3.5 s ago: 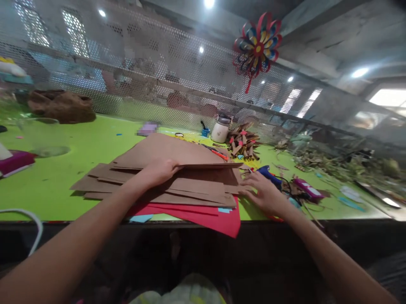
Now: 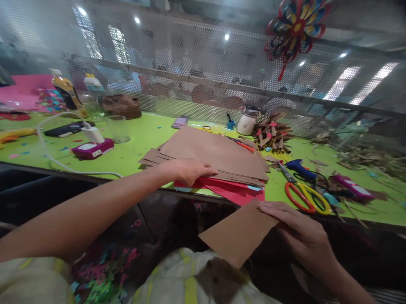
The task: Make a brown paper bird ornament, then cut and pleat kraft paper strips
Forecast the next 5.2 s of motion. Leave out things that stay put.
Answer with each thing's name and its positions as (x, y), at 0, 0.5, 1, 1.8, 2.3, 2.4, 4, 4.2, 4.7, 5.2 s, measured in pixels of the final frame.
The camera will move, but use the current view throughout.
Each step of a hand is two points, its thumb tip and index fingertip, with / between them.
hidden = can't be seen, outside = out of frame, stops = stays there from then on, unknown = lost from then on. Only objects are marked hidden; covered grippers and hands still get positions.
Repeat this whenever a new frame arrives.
short kraft paper piece: (240, 233) (162, 176) (167, 182) hidden hidden hidden hidden hidden hidden hidden
stack of kraft and red paper sheets: hidden hidden (218, 157) (216, 158) (211, 156) (210, 156) (210, 156) (208, 156) (208, 156) (204, 155)
right hand: (276, 222)/(263, 211) (211, 192)/(196, 182) (191, 191)/(190, 189) (183, 185)/(182, 184) (191, 204)/(193, 199) (207, 208)/(204, 205) (229, 163)/(229, 163) (230, 162)/(229, 163) (230, 161)/(229, 165) (233, 157)/(233, 166)

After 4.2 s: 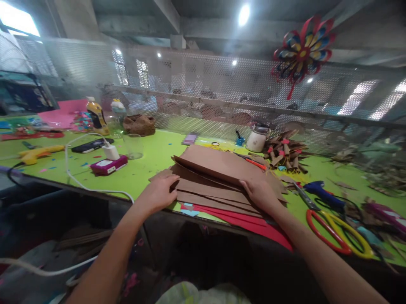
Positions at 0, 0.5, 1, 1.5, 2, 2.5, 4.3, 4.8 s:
long kraft paper strip: hidden hidden (203, 181) (206, 189) (203, 185) (199, 179) (218, 196) (219, 196)
stack of kraft and red paper sheets: (219, 176) (219, 175) (215, 173) (217, 174) (214, 172) (204, 181) stops
left hand: (176, 186)/(180, 177) (184, 172)/(184, 171) (180, 175)/(180, 176) (169, 184)/(174, 180) (168, 187)/(174, 184) (173, 181)/(175, 175) unknown
right hand: (242, 182)/(241, 182) (242, 181)/(241, 185) (245, 177)/(246, 187) (239, 192)/(237, 186) (239, 185)/(236, 183) (227, 195)/(223, 191) (222, 192)/(215, 180) (248, 188)/(239, 176)

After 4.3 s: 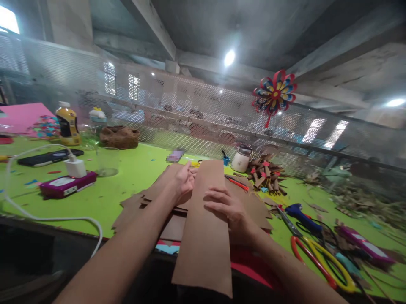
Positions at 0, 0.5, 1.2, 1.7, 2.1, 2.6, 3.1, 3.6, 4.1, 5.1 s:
long kraft paper strip: (206, 228) (206, 226) (218, 242) (221, 249) (224, 249) (225, 250) (236, 254) (236, 253) (233, 254) (234, 249)
right hand: (210, 222)/(203, 208) (238, 216)/(228, 203) (226, 184)/(222, 182) (229, 189)/(227, 184) (231, 190)/(229, 185) (228, 191)/(226, 189) (230, 195)/(227, 192) (228, 194)/(225, 193) (226, 197)/(223, 193) (231, 189)/(227, 184)

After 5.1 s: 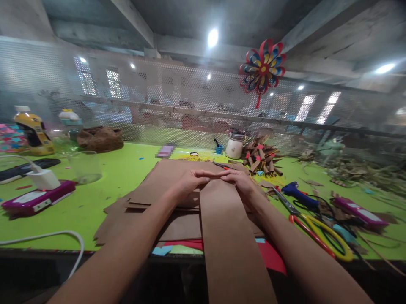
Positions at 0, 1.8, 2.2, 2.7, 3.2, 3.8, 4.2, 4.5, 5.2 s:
long kraft paper strip: (230, 241) (229, 242) (227, 240) (232, 240) (234, 242) (234, 240) (238, 244) (237, 247) (238, 248)
left hand: (212, 182)/(218, 176) (217, 180)/(217, 185) (218, 180)/(213, 188) (217, 180)/(214, 187) (218, 180)/(213, 188) stops
right hand: (222, 179)/(219, 175) (223, 182)/(217, 176) (229, 175)/(221, 172) (220, 181)/(221, 182) (218, 181)/(219, 183) (222, 178)/(223, 180) (218, 181)/(220, 183) (218, 183)/(221, 184) (224, 181)/(226, 184)

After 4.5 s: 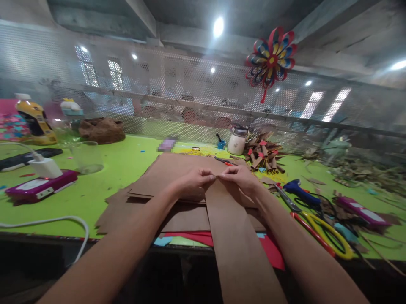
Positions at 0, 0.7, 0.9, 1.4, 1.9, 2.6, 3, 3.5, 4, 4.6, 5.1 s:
long kraft paper strip: (236, 241) (237, 241) (238, 241) (237, 241) (244, 242) (233, 235) (223, 233) (215, 236) (211, 234) (215, 237) (219, 238)
left hand: (219, 179)/(211, 184) (217, 177)/(211, 183) (218, 179)/(211, 185) (215, 179)/(208, 185) (217, 179)/(210, 185) (212, 178)/(209, 178) (210, 170)/(207, 170) (212, 172)/(209, 176) (213, 174)/(211, 178) (219, 177)/(215, 183) (219, 178)/(217, 181)
right hand: (219, 177)/(222, 179) (225, 176)/(227, 179) (225, 176)/(228, 180) (226, 176)/(225, 178) (222, 176)/(224, 182) (230, 170)/(232, 178) (229, 167)/(226, 173) (215, 178)/(209, 172) (218, 170)/(214, 177) (216, 173)/(219, 185) (215, 173)/(218, 184)

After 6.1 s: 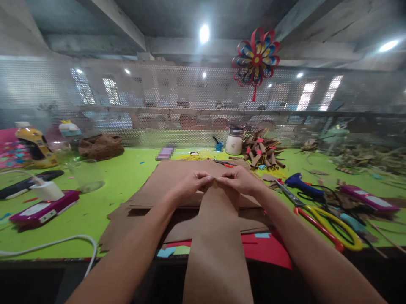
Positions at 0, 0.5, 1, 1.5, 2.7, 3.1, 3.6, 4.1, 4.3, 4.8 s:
long kraft paper strip: (217, 243) (217, 243) (220, 243) (224, 245) (224, 246) (226, 246) (222, 244) (223, 244) (223, 245) (218, 235)
left hand: (216, 178)/(210, 187) (215, 181)/(212, 185) (213, 179)/(210, 184) (216, 184)/(211, 190) (216, 182)/(212, 186) (215, 183)/(213, 188) (216, 184)/(211, 192) (213, 182)/(206, 191) (211, 181)/(206, 184) (206, 171)/(203, 175)
right hand: (218, 181)/(221, 188) (218, 182)/(222, 189) (221, 181)/(224, 187) (218, 184)/(225, 191) (218, 182)/(225, 191) (217, 184)/(219, 189) (222, 180)/(233, 190) (224, 179)/(231, 187) (225, 179)/(232, 187) (226, 165)/(216, 162)

